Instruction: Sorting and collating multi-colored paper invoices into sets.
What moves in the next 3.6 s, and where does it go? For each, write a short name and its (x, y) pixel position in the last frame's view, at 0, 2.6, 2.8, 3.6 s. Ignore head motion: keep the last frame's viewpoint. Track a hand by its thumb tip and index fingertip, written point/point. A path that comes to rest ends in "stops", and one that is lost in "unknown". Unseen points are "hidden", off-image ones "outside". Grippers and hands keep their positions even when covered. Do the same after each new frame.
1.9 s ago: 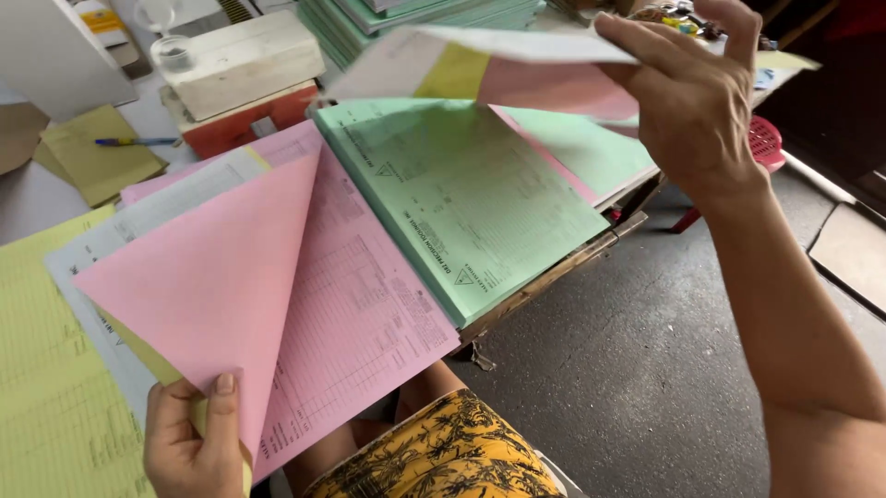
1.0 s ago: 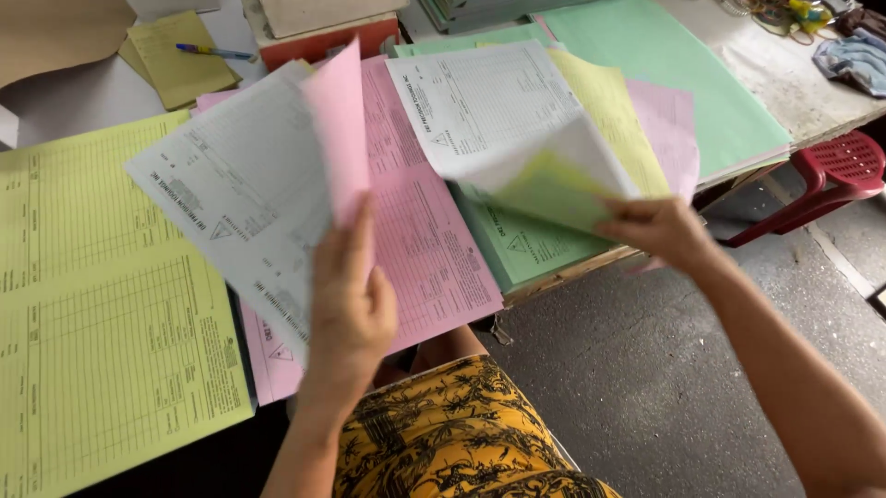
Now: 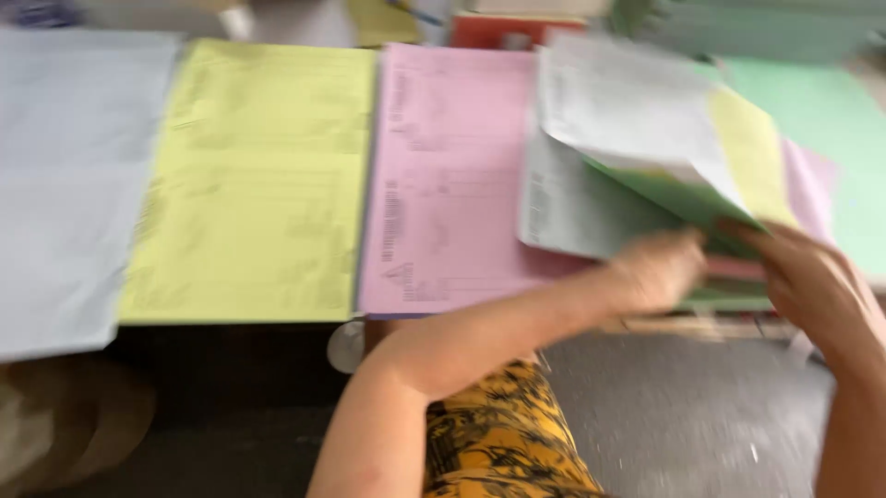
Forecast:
stack of collated multi-colored invoices: (685, 145) hidden (682, 189) (741, 216)
invoice set with white top sheet: (76, 187) (189, 223) (193, 233) (342, 181)
left hand: (690, 270)/(688, 261) (261, 330)/(275, 314) (269, 348)/(276, 337) (425, 292)/(444, 273)

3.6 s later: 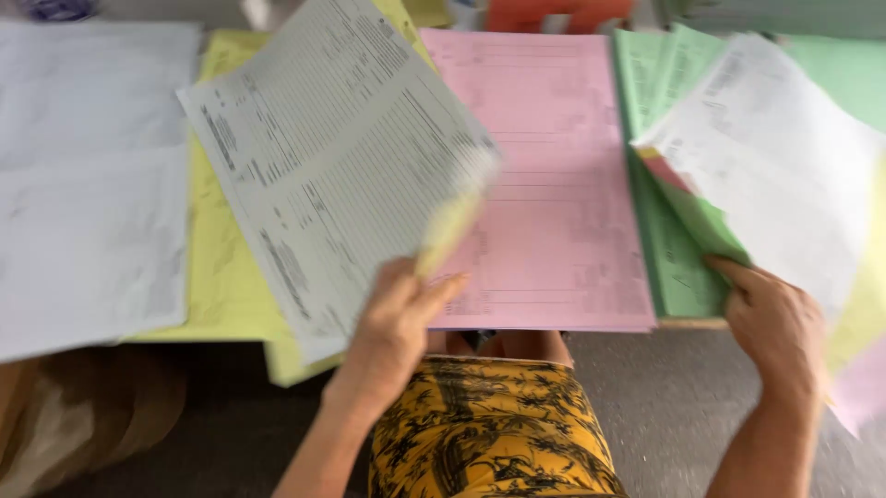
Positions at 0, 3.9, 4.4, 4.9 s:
stack of collated multi-colored invoices: (768, 194) hidden hidden (766, 117)
white, yellow and pink invoice set: (90, 180) (192, 206) (198, 206) (234, 202)
left hand: (437, 293)/(457, 273) (275, 347)/(277, 320) (253, 321)/(239, 318) (285, 277)/(264, 227)

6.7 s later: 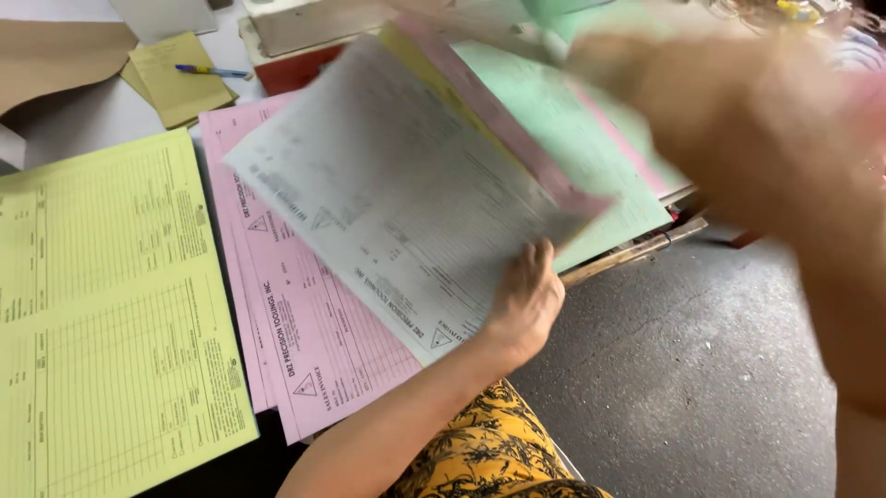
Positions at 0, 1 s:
stack of collated multi-colored invoices: (609, 28) (479, 120)
white, yellow and pink invoice set: (408, 194) (428, 221)
left hand: (528, 294)/(533, 266) (554, 203)/(546, 200)
right hand: (606, 170)/(597, 152) (581, 164)/(560, 143)

